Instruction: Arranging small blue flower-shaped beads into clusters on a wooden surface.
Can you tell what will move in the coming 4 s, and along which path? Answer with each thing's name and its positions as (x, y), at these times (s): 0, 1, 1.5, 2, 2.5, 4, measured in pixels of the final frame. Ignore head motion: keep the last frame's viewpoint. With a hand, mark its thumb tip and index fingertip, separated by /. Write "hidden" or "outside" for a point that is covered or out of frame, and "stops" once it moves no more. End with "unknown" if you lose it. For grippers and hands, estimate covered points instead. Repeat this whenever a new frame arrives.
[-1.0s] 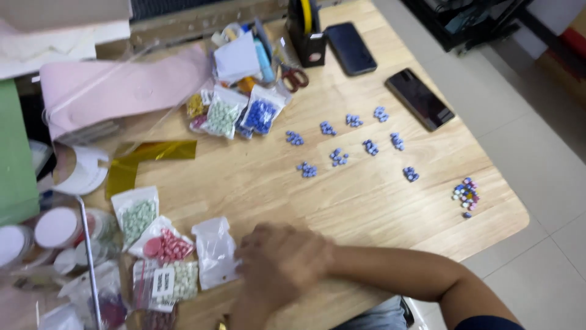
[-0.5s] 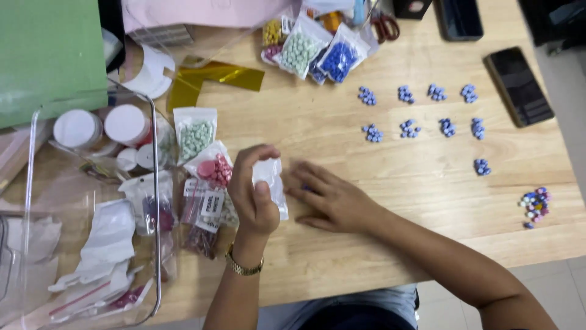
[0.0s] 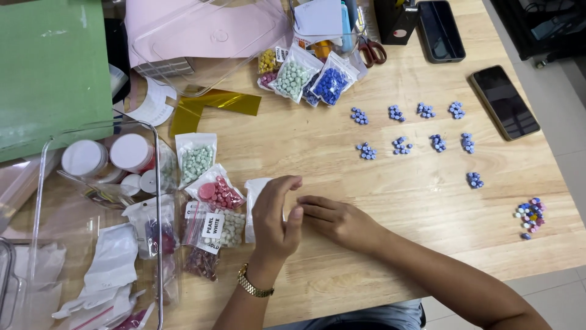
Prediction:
left hand: (298, 208)/(302, 178) (308, 241)/(309, 198) (297, 223)/(307, 212) (306, 223)/(310, 208) (306, 221)/(311, 207) (308, 226)/(309, 196)
right hand: (306, 221)/(300, 217) (319, 229)/(319, 205) (319, 216)/(310, 206) (313, 214)/(312, 210) (313, 214)/(314, 211) (325, 212)/(322, 198)

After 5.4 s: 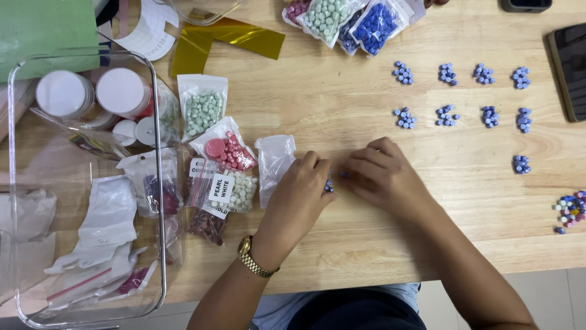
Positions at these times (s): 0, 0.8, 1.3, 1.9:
small bunch of blue beads: (332, 183) (346, 174) (349, 173) (338, 180)
left hand: (329, 197)/(326, 166) (347, 187)/(344, 161) (364, 183)/(364, 155) (335, 210)/(348, 166)
right hand: (346, 179)/(346, 164) (375, 171)/(372, 159) (368, 171)/(363, 165) (358, 176)/(355, 167)

